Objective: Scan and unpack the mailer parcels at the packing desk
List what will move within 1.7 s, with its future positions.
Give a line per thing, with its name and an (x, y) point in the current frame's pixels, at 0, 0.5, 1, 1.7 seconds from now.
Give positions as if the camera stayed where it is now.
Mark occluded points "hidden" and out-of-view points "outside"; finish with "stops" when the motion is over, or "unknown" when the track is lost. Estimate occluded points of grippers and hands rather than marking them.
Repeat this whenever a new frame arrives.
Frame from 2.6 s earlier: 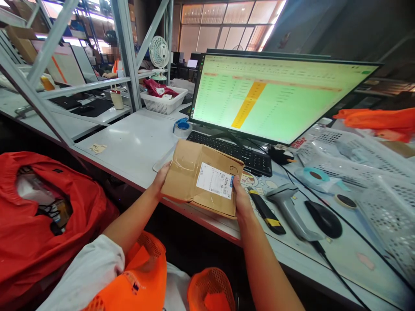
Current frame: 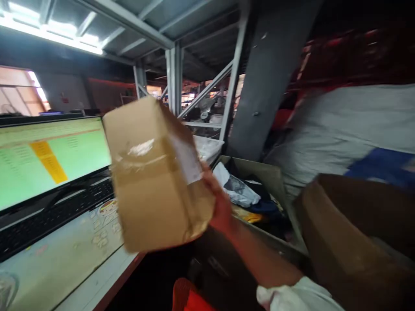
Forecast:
round white spool: (6, 290) (6, 290) hidden outside

